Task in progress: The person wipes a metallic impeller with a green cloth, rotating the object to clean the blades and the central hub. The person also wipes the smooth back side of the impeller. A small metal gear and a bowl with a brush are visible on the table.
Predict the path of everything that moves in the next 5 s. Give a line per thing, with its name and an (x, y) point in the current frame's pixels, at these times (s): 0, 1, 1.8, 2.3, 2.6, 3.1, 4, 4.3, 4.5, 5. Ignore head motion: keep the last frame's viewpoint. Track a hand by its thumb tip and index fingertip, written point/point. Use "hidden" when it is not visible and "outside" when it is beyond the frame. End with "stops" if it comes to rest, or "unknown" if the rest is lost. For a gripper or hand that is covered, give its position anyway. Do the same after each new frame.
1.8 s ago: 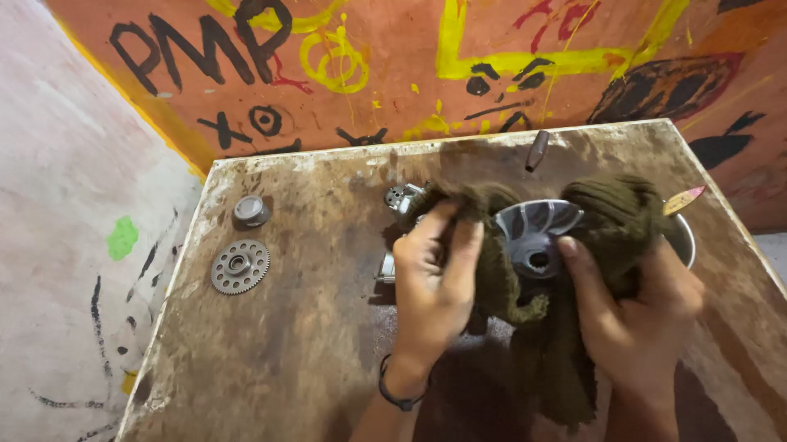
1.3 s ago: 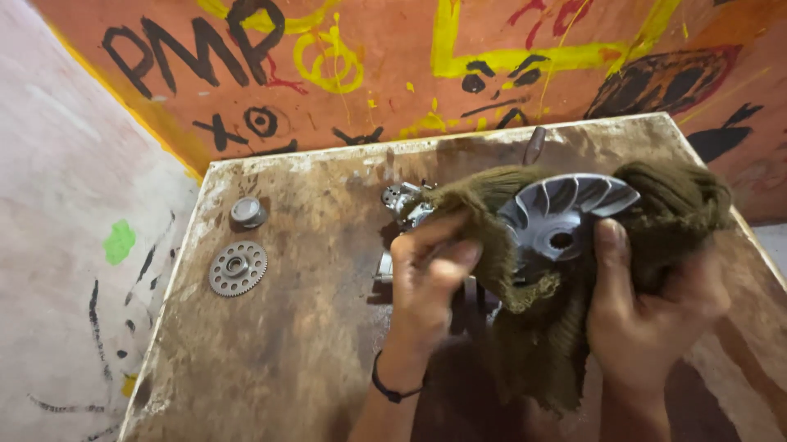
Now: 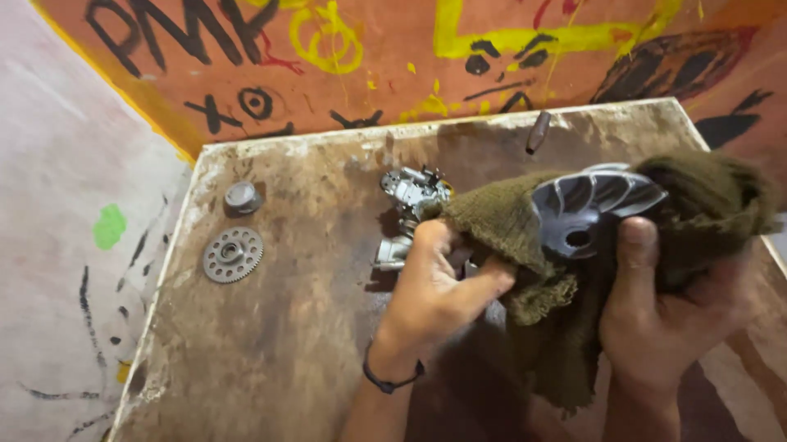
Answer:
finned metal impeller: (590, 211) (635, 206) (576, 179) (562, 220) (551, 202) (586, 245) (529, 207) (463, 246) (489, 215) (472, 203)
olive green knitted cloth: (578, 273) (581, 279) (562, 257) (562, 248) (560, 260) (604, 279) (540, 260) (516, 249) (539, 262) (506, 241)
left hand: (511, 271)/(521, 230) (548, 278)/(525, 230) (490, 233)/(502, 235) (473, 253)/(480, 237) (466, 251)/(464, 246) (506, 262)/(510, 225) (489, 309)/(483, 264) (383, 214)/(469, 186) (413, 211)/(476, 172) (416, 192)/(492, 192)
right hand: (636, 214)/(679, 193) (679, 241)/(729, 214) (621, 230)/(632, 216) (635, 232)/(632, 213) (647, 236)/(642, 224) (688, 233)/(692, 214) (583, 241)/(593, 214) (522, 245)/(545, 239) (553, 210)/(584, 186) (475, 285)/(464, 245)

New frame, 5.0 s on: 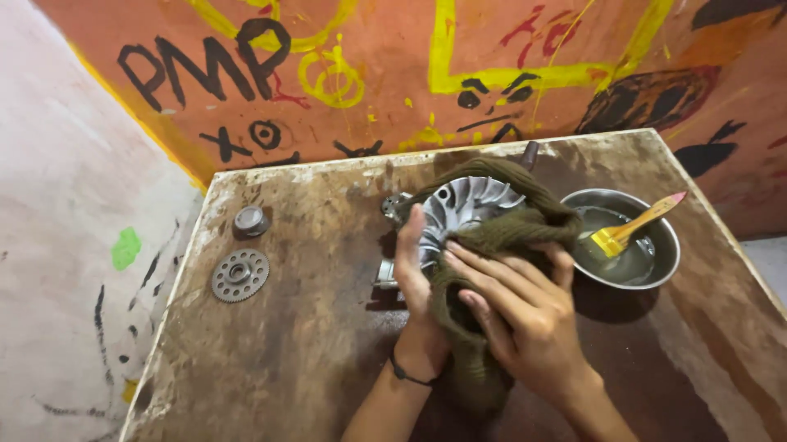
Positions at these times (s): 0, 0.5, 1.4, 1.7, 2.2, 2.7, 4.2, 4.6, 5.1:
finned metal impeller: (460, 219) (467, 215) (463, 246) (458, 277) (479, 261) (505, 267) (480, 264) (486, 271) (470, 260)
olive green knitted cloth: (489, 252) (480, 254) (492, 271) (529, 285) (518, 287) (529, 270) (526, 286) (517, 285) (514, 277)
left hand: (411, 210)/(477, 209) (429, 237)/(438, 213) (403, 244)/(450, 227) (393, 255)/(444, 238) (414, 267)/(468, 251) (458, 297)/(511, 276) (438, 294)/(432, 280) (429, 273)/(483, 273) (439, 284)/(426, 265)
right hand: (464, 291)/(453, 255) (466, 288)/(460, 253) (476, 320)/(455, 304) (513, 339)/(519, 329) (509, 352)/(536, 337) (478, 325)/(547, 339) (452, 380)/(458, 329) (462, 376)/(473, 328) (465, 348)/(472, 315)

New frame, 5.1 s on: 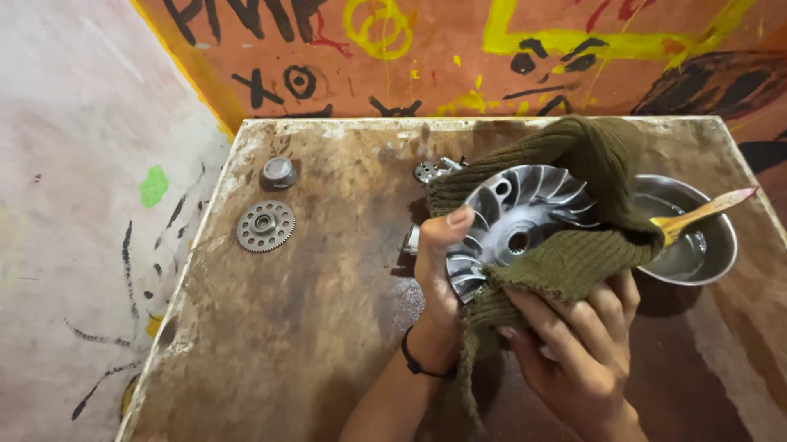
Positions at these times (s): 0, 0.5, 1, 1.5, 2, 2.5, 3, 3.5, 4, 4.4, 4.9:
finned metal impeller: (516, 230) (525, 223) (524, 217) (509, 212) (507, 226) (498, 222) (512, 246) (515, 233) (492, 231) (490, 233) (500, 241)
olive green knitted cloth: (566, 252) (558, 242) (546, 247) (536, 240) (548, 259) (531, 243) (557, 267) (514, 211) (552, 244) (576, 252) (545, 254)
left hand: (480, 253)/(467, 232) (494, 224)/(541, 218) (500, 213)/(540, 214) (483, 212)/(517, 215) (476, 231)/(504, 241) (458, 225)/(499, 204) (487, 262)/(517, 252) (511, 294)/(550, 295) (464, 253)/(461, 241) (424, 222)/(469, 191) (454, 228)/(506, 204)
right hand: (500, 322)/(514, 289) (514, 307)/(533, 263) (541, 310)/(532, 286) (518, 318)/(507, 282) (604, 241)/(613, 236) (531, 291)/(533, 256) (571, 283)/(565, 257) (539, 316)/(543, 290) (594, 280)/(576, 274) (664, 292)/(673, 260) (535, 332)/(534, 294)

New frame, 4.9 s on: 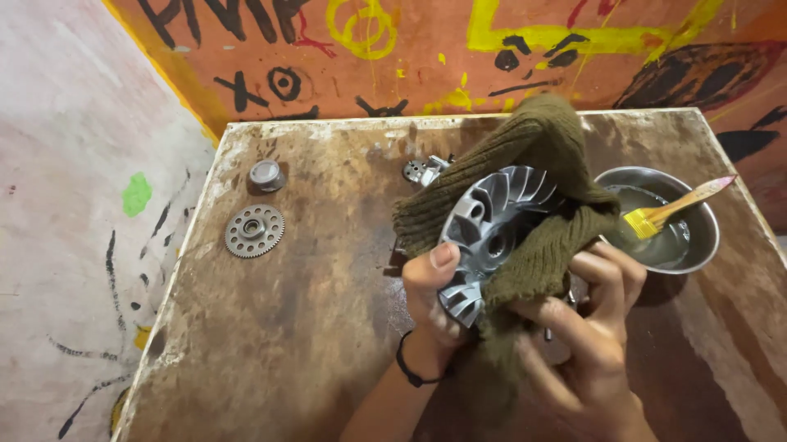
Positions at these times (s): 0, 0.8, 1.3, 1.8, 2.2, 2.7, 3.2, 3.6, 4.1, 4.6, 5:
finned metal impeller: (489, 239) (493, 231) (515, 247) (541, 244) (529, 240) (544, 244) (618, 181) (617, 190) (556, 195) (526, 187) (552, 205)
olive green knitted cloth: (535, 252) (537, 246) (542, 234) (543, 210) (526, 204) (547, 234) (551, 223) (545, 246) (540, 261) (520, 266) (520, 273)
left hand: (443, 227)/(495, 202) (456, 249)/(459, 237) (493, 284)/(516, 264) (526, 293)/(561, 241) (536, 297)/(545, 270) (515, 266)/(531, 266) (561, 228)/(554, 198) (486, 292)/(496, 265) (503, 227)/(507, 198) (478, 207)/(469, 190) (475, 211)/(485, 217)
right hand: (527, 330)/(526, 292) (548, 294)/(564, 270) (531, 328)/(543, 306) (538, 315)/(561, 283) (537, 298)/(550, 254) (562, 256)/(554, 237) (626, 248)/(662, 212) (639, 257)/(655, 218) (604, 282)/(615, 249) (611, 267)/(587, 243) (573, 264)/(570, 251)

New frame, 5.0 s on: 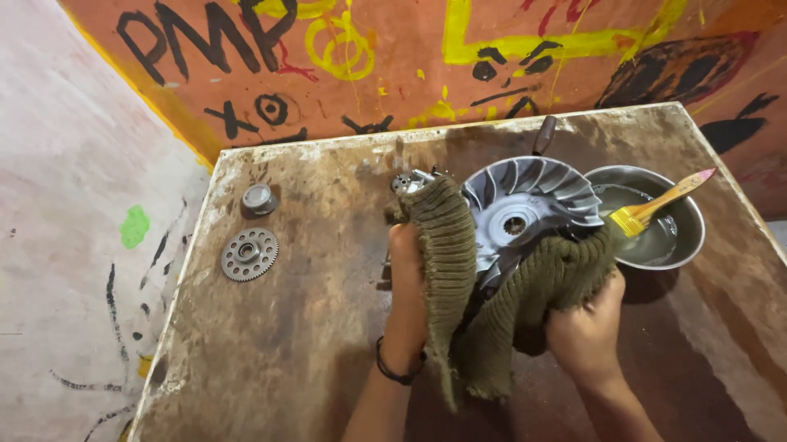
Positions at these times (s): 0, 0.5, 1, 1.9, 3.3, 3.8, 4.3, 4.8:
finned metal impeller: (523, 215) (519, 216) (533, 210) (527, 205) (524, 220) (517, 216) (541, 207) (517, 206)
olive green knitted cloth: (498, 282) (502, 283) (515, 277) (520, 266) (525, 270) (531, 271) (537, 258) (517, 287)
left hand: (448, 226)/(461, 230) (454, 246)/(443, 224) (485, 232)/(482, 222) (479, 222)/(482, 206) (507, 257)/(493, 242) (512, 249)/(484, 253) (511, 241)/(501, 231) (435, 218)/(454, 213)
right hand: (549, 271)/(546, 259) (549, 270)/(538, 262) (567, 281)/(551, 266) (568, 274)/(566, 234) (563, 250)/(549, 249) (569, 250)/(565, 245) (580, 251)/(571, 224) (587, 222)/(567, 206)

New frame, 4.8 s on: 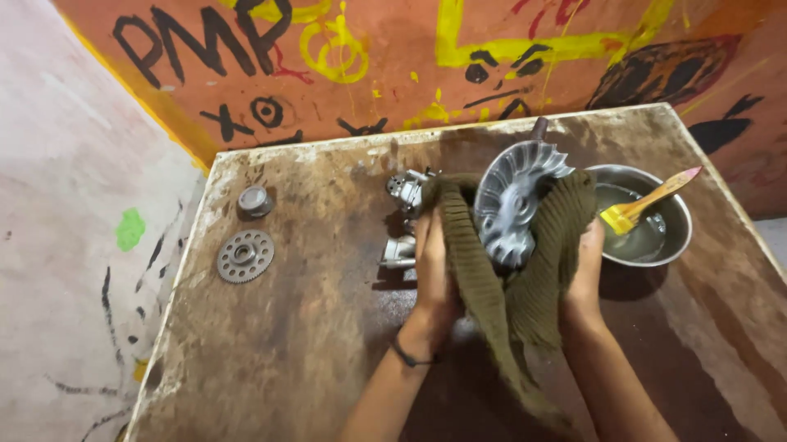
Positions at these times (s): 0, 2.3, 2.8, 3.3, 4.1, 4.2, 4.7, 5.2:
finned metal impeller: (516, 203) hidden (492, 227) (440, 219) (448, 232) (461, 231) (531, 187) (523, 195)
olive green knitted cloth: (516, 282) hidden (541, 241) (497, 241) (494, 267) (513, 258) (590, 232) (580, 241)
left hand: (436, 214)/(455, 209) (337, 217)/(425, 167) (456, 202)/(501, 161) (414, 206)/(466, 155) (401, 235)/(462, 147) (409, 238)/(470, 144) (501, 212)/(493, 169) (506, 204)/(478, 159)

